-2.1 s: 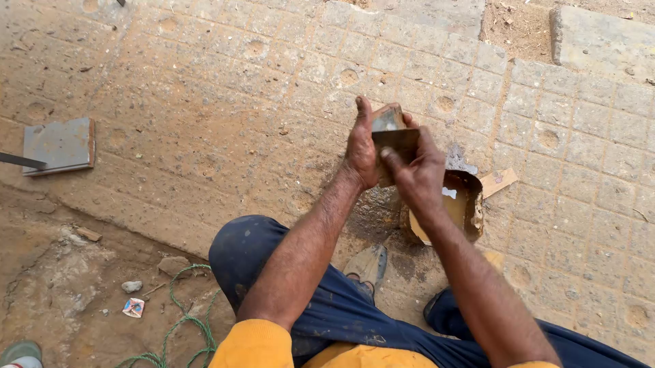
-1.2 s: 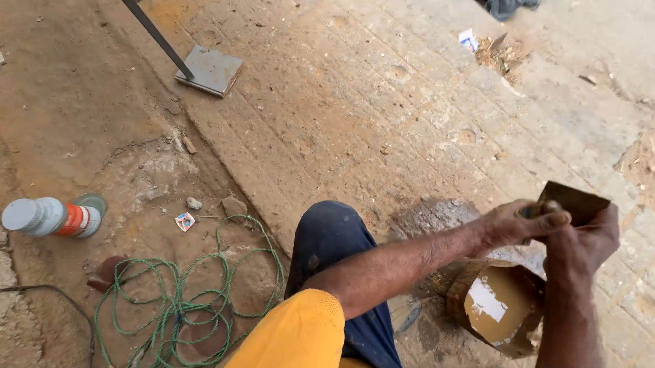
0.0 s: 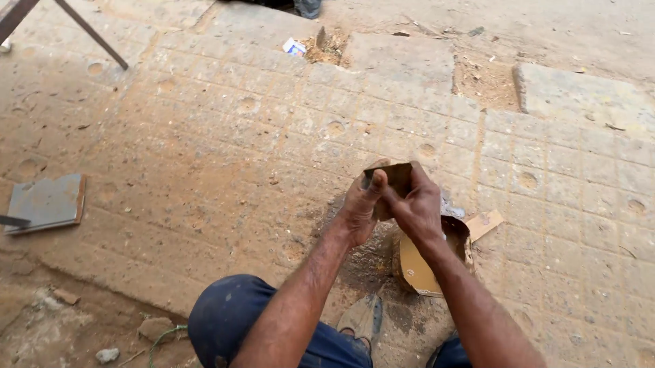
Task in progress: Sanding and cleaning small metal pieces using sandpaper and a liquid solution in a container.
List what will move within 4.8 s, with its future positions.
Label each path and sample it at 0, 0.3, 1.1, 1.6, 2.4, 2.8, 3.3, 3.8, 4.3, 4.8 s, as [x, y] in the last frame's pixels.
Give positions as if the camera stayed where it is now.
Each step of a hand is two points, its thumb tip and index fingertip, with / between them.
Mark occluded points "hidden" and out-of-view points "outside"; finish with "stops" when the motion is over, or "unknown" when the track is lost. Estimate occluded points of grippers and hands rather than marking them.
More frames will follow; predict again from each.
grey metal scraper plate: [366, 181] [376, 175] [374, 189] [373, 202] [365, 193] [372, 199] [384, 191] [390, 198] [375, 195] [388, 197]
dark rusty metal scraper plate: [391, 184] [388, 198] [392, 186] [391, 187] [372, 211] [393, 210] [404, 202] [407, 208] [427, 198] [417, 189]
left hand: [379, 186]/[395, 176] [373, 196]/[374, 165] [370, 200]/[379, 177] [358, 194]/[386, 185] [357, 189]/[366, 171] [384, 196]/[381, 179] [379, 203]/[386, 198] [379, 198]/[376, 162] [376, 186]/[373, 156] [419, 214]/[401, 173]
right hand: [379, 186]/[390, 177] [380, 192]/[394, 175] [377, 188]/[389, 174] [377, 190]/[391, 177] [360, 214]/[367, 189] [389, 206]/[390, 189] [406, 197]/[400, 188] [405, 209]/[401, 190] [422, 194]/[429, 182] [405, 188]/[417, 178]

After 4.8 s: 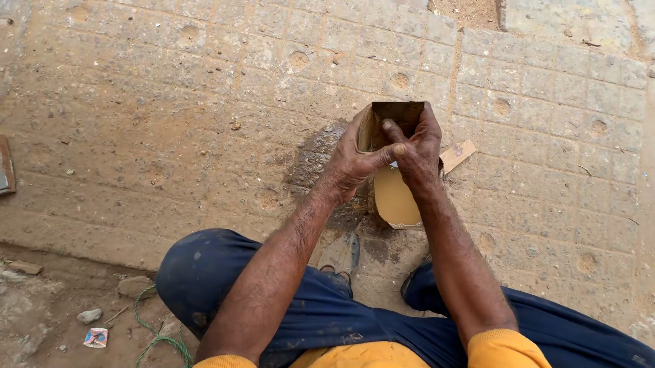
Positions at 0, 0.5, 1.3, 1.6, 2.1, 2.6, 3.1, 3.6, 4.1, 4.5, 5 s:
grey metal scraper plate: [365, 133] [366, 115] [364, 134] [363, 137] [367, 127] [364, 134] [338, 126] [345, 147] [341, 153] stops
dark rusty metal scraper plate: [397, 121] [368, 131] [399, 114] [391, 116] [366, 143] [400, 120] [377, 138] [368, 140] [370, 143] [366, 146] [364, 148]
left hand: [401, 148]/[379, 104] [387, 137]/[390, 120] [382, 156]/[374, 112] [385, 156]/[366, 118] [380, 148]/[385, 134] [381, 150]/[389, 118] [339, 123]/[358, 97] [332, 116]/[362, 111] [332, 123]/[354, 113] [332, 127]/[353, 116] [329, 129]/[353, 118]
right hand: [384, 121]/[397, 108] [368, 133]/[372, 125] [390, 111]/[405, 107] [381, 116]/[395, 112] [362, 147]/[365, 139] [387, 121]/[398, 116] [364, 136]/[378, 124] [359, 135]/[372, 126] [364, 137]/[372, 126] [357, 143]/[364, 131] [353, 145]/[360, 139]

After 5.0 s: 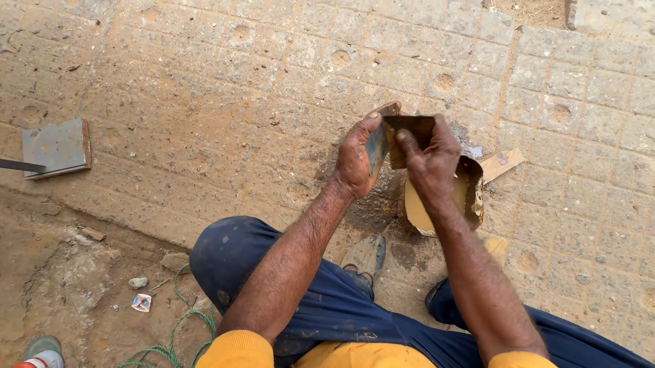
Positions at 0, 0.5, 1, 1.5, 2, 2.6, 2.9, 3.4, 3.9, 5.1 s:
grey metal scraper plate: [378, 141] [374, 140] [374, 135] [369, 136] [374, 137] [378, 153] [374, 157] [379, 125] stops
dark rusty metal scraper plate: [408, 137] [406, 142] [400, 145] [401, 146] [407, 138] [406, 133] [398, 140] [387, 149] [379, 145] [447, 124]
left hand: [372, 116]/[399, 105] [362, 110]/[394, 105] [351, 105]/[395, 105] [333, 106]/[381, 104] [343, 109]/[390, 108] [368, 121]/[397, 131] [372, 119]/[394, 119] [350, 116]/[391, 119] [362, 121]/[394, 129] [376, 121]/[364, 114]
right hand: [397, 133]/[405, 127] [394, 137]/[402, 132] [387, 145]/[396, 131] [387, 146]/[394, 137] [391, 137]/[400, 130] [393, 133]/[403, 130] [391, 130]/[402, 127] [381, 140]/[397, 125] [374, 140]/[384, 131] [447, 116]/[452, 105]

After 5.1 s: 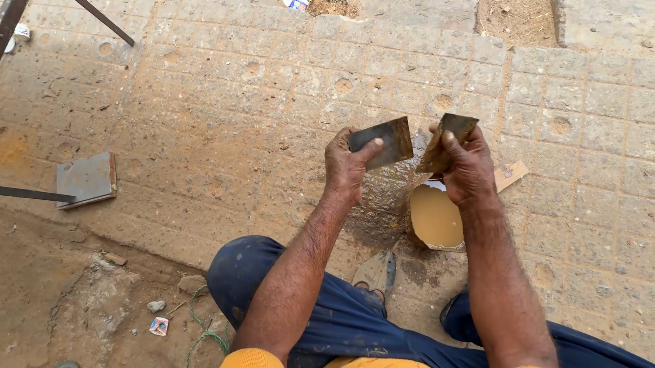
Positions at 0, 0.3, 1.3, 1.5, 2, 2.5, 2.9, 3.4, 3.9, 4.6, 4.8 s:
grey metal scraper plate: [382, 143] [386, 150] [381, 160] [378, 155] [376, 157] [380, 162] [383, 166] [376, 164] [373, 167] [380, 165] [379, 164]
dark rusty metal scraper plate: [446, 142] [425, 154] [411, 156] [412, 155] [408, 158] [408, 152] [411, 152] [398, 158] [396, 158] [409, 154] [388, 166]
left hand: [379, 142]/[368, 136] [362, 132]/[366, 135] [397, 169]/[376, 140] [403, 160]/[394, 134] [405, 160]/[397, 137] [414, 171]/[395, 145] [416, 176]/[409, 171] [416, 175]/[408, 165] [414, 180]/[404, 160] [409, 181]/[402, 156] [408, 179]/[403, 167]
right hand: [446, 134]/[450, 124] [419, 149]/[421, 138] [410, 159]/[417, 149] [405, 157]/[417, 141] [399, 154]/[411, 153] [398, 151]/[409, 145] [400, 152]/[411, 146] [394, 162]/[400, 154] [386, 161]/[397, 152] [398, 157]/[408, 150] [383, 172]/[390, 164]

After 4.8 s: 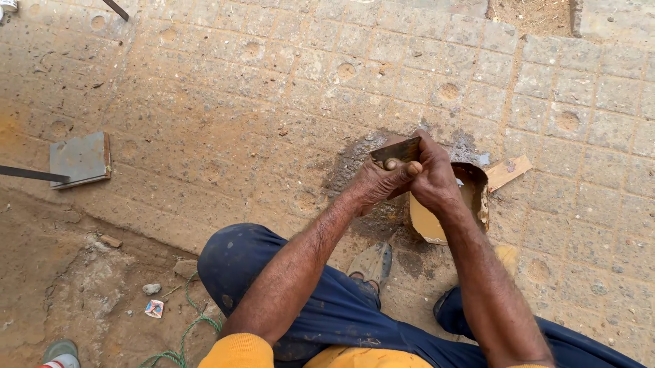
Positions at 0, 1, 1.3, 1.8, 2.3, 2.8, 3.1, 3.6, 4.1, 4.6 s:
grey metal scraper plate: [387, 152] [384, 147] [387, 149] [371, 143] hidden hidden hidden [385, 154] [382, 169] [378, 177]
dark rusty metal scraper plate: [396, 154] [416, 149] [417, 141] [422, 143] [422, 129] [405, 106] [418, 104] [436, 144] [420, 154] [411, 163]
left hand: [417, 169]/[411, 156] [407, 154]/[399, 119] [412, 156]/[398, 134] [390, 107]/[392, 101] [249, 100]/[294, 89] [219, 107]/[261, 98] [237, 102]/[277, 98] [395, 157]/[402, 134] [424, 186]/[398, 141] [425, 193]/[410, 159]
right hand: [390, 161]/[399, 153] [404, 149]/[420, 143] [406, 140]/[417, 130] [414, 134]/[427, 122] [419, 135]/[432, 113] [415, 115]/[435, 88] [428, 112]/[452, 83] [415, 149]/[442, 135] [406, 156]/[426, 142] [397, 167]/[415, 161]

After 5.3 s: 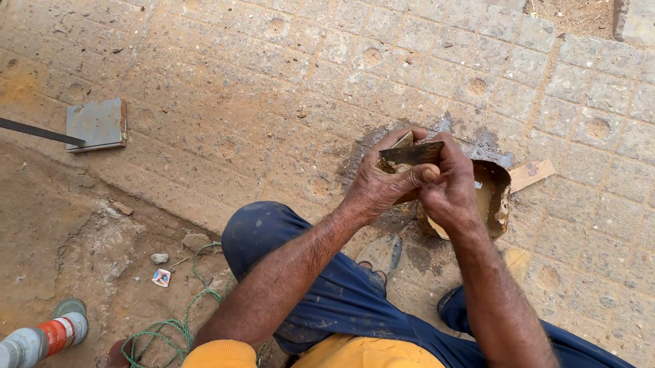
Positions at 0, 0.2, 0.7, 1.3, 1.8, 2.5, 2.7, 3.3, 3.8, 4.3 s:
grey metal scraper plate: [402, 143] [392, 156] [387, 152] [386, 157] [394, 156] [407, 158] [397, 134] [394, 142] stops
dark rusty metal scraper plate: [411, 157] [425, 154] [427, 157] [427, 167] [418, 187] [433, 161] [421, 161] [396, 178] stops
left hand: [432, 175]/[425, 136] [433, 178]/[407, 130] [402, 172]/[409, 116] [420, 191]/[417, 122] [421, 185]/[421, 132] [416, 179]/[434, 135] [372, 128]/[413, 119] [370, 135]/[413, 135] [368, 134]/[412, 134] [355, 125]/[408, 130]
right hand: [408, 165]/[421, 154] [414, 159]/[425, 149] [415, 156]/[431, 145] [405, 175]/[422, 162] [402, 186]/[415, 173] [418, 168]/[433, 152] [408, 161]/[427, 147] [383, 178]/[396, 147] [391, 171]/[403, 151] [382, 179]/[398, 145]

